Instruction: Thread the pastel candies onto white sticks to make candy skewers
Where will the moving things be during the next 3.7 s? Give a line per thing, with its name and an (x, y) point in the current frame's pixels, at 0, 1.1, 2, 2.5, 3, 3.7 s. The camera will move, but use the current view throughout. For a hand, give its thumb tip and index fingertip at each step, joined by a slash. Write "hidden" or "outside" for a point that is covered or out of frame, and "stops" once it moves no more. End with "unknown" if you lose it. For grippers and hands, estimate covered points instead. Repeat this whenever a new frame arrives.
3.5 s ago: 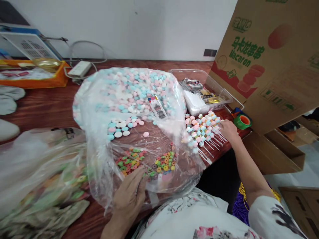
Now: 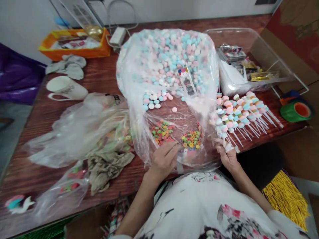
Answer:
white skewer stick: hidden (207, 138) (203, 136) (200, 135) (206, 138) (199, 141)
left hand: (175, 153)/(182, 148) (159, 109)/(160, 110) (150, 103)/(151, 102) (152, 107)/(151, 109) (157, 111)/(158, 113) (156, 108)/(157, 110)

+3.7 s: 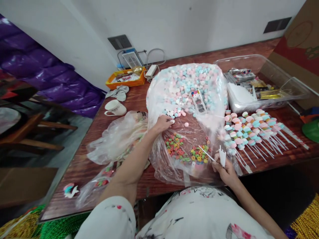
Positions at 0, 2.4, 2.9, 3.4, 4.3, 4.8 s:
bunch of white sticks: (222, 157) hidden hidden (203, 164) (235, 158) (234, 159)
white skewer stick: (207, 154) hidden hidden hidden (216, 150) (215, 150)
white round candy: (172, 121) hidden hidden (192, 152) (219, 152) (218, 153)

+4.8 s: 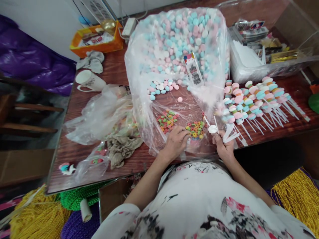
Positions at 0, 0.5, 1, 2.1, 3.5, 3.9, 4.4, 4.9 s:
bunch of white sticks: (230, 134) (230, 134) (231, 137) (209, 142) (215, 134) (213, 135) (215, 138) (207, 144)
white skewer stick: (210, 126) (210, 127) (211, 128) (198, 134) (203, 126) (202, 127) (203, 128) (198, 134)
white round candy: (213, 129) (213, 129) (213, 131) (201, 136) (207, 129) (206, 130) (208, 132) (205, 136)
yellow-orange candy ring: hidden hidden (195, 137) (187, 129) (204, 127) (203, 128) (204, 129) (200, 135)
pink round candy: hidden hidden hidden hidden (178, 95) (182, 103) (188, 116) (185, 125)
left hand: (189, 136)/(191, 135) (195, 137)/(197, 134) (196, 139)/(196, 136) (188, 134)/(187, 125) (179, 93)/(179, 97) (177, 90)/(179, 92) (190, 117)/(190, 115) (186, 127)/(187, 124)
right hand: (215, 135)/(214, 141) (216, 135)/(215, 144) (216, 137)/(216, 145) (208, 146)/(201, 143) (212, 137)/(211, 142) (212, 137)/(210, 142) (214, 140)/(208, 139) (215, 146)/(205, 140)

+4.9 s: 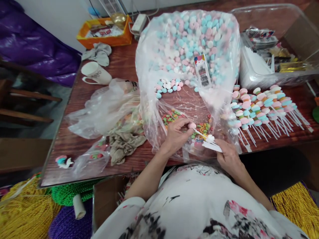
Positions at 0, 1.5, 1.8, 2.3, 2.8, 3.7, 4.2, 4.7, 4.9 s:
bunch of white sticks: (212, 147) (208, 142) (211, 139) (220, 139) (223, 140) (236, 132) (227, 135) (230, 133) (223, 139)
white skewer stick: (203, 135) (199, 136) (200, 135) (207, 133) (207, 136) (218, 127) (213, 130) (214, 129) (209, 135)
white round candy: (210, 139) (202, 138) (203, 138) (209, 137) (208, 139) (221, 132) (216, 134) (217, 133) (213, 139)
yellow-orange candy ring: (206, 137) (199, 134) (200, 135) (205, 133) (205, 136) (219, 129) (214, 132) (215, 131) (210, 137)
pink round candy: (192, 126) hidden (197, 128) (203, 125) (202, 131) (217, 126) (211, 129) (212, 127) (207, 134)
left hand: (193, 128)/(195, 125) (192, 129)/(199, 126) (196, 130)/(201, 124) (200, 131)/(203, 123) (201, 137)/(205, 128) (195, 130)/(195, 129) (191, 130)/(191, 128) (199, 133)/(202, 133) (195, 129)/(195, 128)
right hand: (220, 150)/(210, 142) (204, 146)/(202, 152) (204, 144)/(207, 154) (211, 142)/(212, 152) (212, 143)/(213, 154) (223, 136)/(222, 145) (219, 139)/(220, 148) (220, 138)/(221, 147) (217, 143)/(218, 152)

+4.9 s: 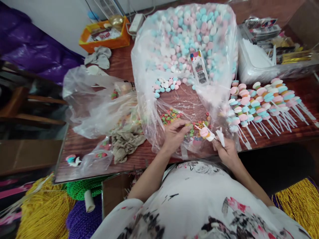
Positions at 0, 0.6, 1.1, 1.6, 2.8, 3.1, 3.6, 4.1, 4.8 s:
bunch of white sticks: (220, 137) (214, 141) (212, 141) (211, 139) (226, 136) (224, 133) (217, 134) (215, 141) (215, 146)
white skewer stick: (206, 133) (202, 135) (199, 136) (199, 135) (212, 129) (213, 128) (208, 129) (203, 133) (203, 136)
white round candy: (210, 137) (207, 138) (203, 139) (204, 138) (216, 133) (216, 132) (212, 132) (209, 137) (208, 140)
yellow-orange candy ring: (207, 135) (203, 136) (200, 137) (201, 136) (214, 131) (214, 130) (210, 131) (206, 135) (205, 138)
pink round candy: (204, 132) (199, 133) (197, 135) (198, 134) (211, 129) (212, 128) (208, 129) (203, 133) (202, 135)
yellow-green candy ring: (191, 124) (191, 127) (190, 130) (192, 131) (208, 125) (209, 124) (204, 125) (199, 129) (197, 132)
left hand: (191, 127)/(191, 127) (191, 134)/(194, 133) (186, 129)/(187, 124) (191, 134)/(189, 128) (188, 112)/(189, 108) (167, 93)/(168, 93) (167, 90)/(170, 90) (191, 125)/(187, 118) (191, 129)/(189, 122)
right hand: (214, 141)/(216, 150) (210, 143)/(209, 149) (207, 144)/(208, 150) (208, 143)/(206, 148) (216, 140)/(216, 146) (218, 138)/(218, 145) (217, 139)/(217, 145) (214, 144)/(211, 149) (213, 148)/(210, 153)

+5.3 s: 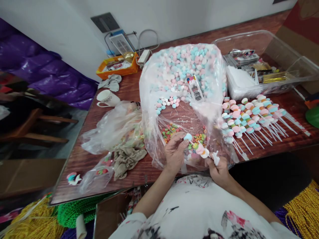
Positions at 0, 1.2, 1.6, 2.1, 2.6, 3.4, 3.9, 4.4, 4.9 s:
bunch of white sticks: (215, 158) (205, 158) (210, 154) (234, 126) (307, 171) (228, 150) (224, 152) (224, 152) (208, 161)
white skewer stick: (200, 149) (198, 148) (202, 144) (234, 115) hidden hidden hidden hidden hidden
white round candy: (205, 153) (202, 151) (206, 148) (237, 121) hidden hidden hidden hidden hidden
pink round candy: (199, 149) (197, 147) (201, 144) (233, 114) hidden hidden hidden hidden hidden
white skewer stick: hidden hidden hidden hidden (299, 139) (212, 139) (208, 143) (208, 143) (200, 147)
blue round candy: hidden hidden hidden hidden hidden hidden hidden (186, 127) (190, 140)
left hand: (187, 142)/(184, 137) (189, 149)/(195, 145) (190, 141)/(191, 133) (183, 139)/(184, 130) (182, 149)/(184, 144) (174, 114)/(175, 113) (189, 124)/(190, 121) (186, 129)/(188, 128) (190, 143)/(191, 139)
right hand: (208, 159)/(208, 168) (208, 160)/(201, 160) (211, 157)/(204, 156) (240, 134)/(233, 128) (256, 140)/(247, 136) (214, 150)/(209, 148) (212, 151)/(209, 157) (212, 151)/(208, 155) (210, 157)/(203, 151)

